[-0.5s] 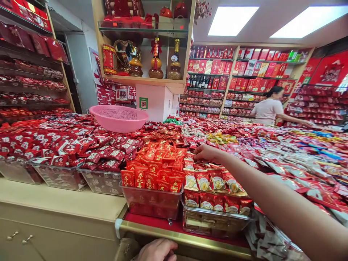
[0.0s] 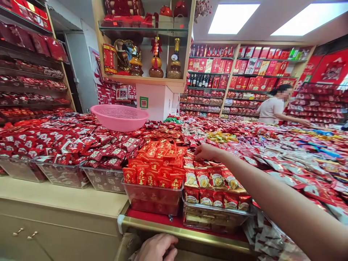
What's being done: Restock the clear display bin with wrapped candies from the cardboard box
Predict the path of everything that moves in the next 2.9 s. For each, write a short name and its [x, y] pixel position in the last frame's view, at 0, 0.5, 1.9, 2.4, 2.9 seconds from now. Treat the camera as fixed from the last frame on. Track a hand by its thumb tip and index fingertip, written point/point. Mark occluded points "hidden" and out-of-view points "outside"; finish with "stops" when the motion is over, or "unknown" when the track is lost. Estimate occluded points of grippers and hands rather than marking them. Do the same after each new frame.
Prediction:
right hand: [196, 159]/[195, 158] [194, 158]/[196, 158] outside unknown

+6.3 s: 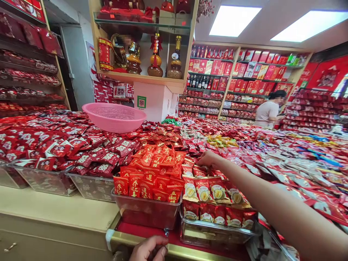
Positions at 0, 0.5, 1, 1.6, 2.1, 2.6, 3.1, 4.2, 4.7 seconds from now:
right hand: [197, 165]/[200, 163] [196, 164]/[195, 163] [202, 164]/[200, 162] [203, 163]/[203, 161] [198, 161]/[200, 160] [199, 164]/[196, 162] [213, 165]/[207, 166] [214, 163]/[216, 167] unknown

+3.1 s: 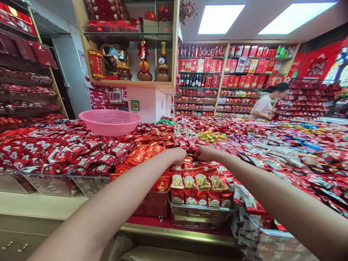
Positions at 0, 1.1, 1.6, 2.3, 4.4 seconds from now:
red and gold durian candy packet: hidden hidden hidden outside [200, 155]

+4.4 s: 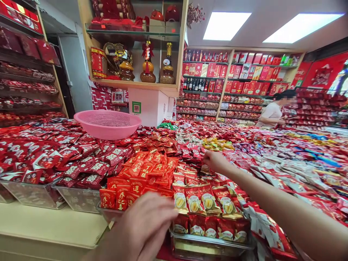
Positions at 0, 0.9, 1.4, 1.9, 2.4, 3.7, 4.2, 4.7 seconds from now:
right hand: [205, 160]/[205, 162] [209, 157]/[210, 159] [204, 168]/[203, 168] [210, 171]/[205, 173] [218, 177]/[214, 178] [227, 183]/[220, 181] unknown

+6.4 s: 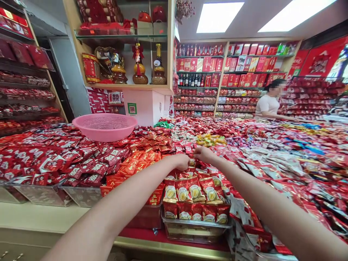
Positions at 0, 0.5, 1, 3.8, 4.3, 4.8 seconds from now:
left hand: [185, 168]/[191, 169] [185, 165]/[188, 160] [182, 166]/[184, 163] unknown
right hand: [195, 156]/[194, 157] [192, 162]/[189, 164] [190, 163]/[186, 165] unknown

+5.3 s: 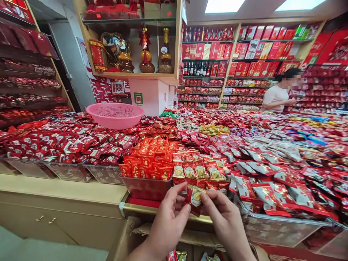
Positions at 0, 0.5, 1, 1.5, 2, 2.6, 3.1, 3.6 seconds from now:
red and gold durian candy packet: [195, 199] [191, 213] [193, 218] [194, 163] [195, 139] hidden hidden hidden
left hand: [192, 208]/[188, 185] [201, 232]/[205, 206] [199, 228]/[198, 226] [187, 146]/[191, 147] [182, 150]/[188, 152] [181, 146]/[185, 149] [178, 150]/[182, 149] [179, 150]/[184, 148]
right hand: [201, 200]/[200, 201] [201, 205]/[195, 195] [199, 227]/[191, 214] [219, 145]/[218, 146] [198, 138]/[199, 138] [190, 148]/[188, 149] stops

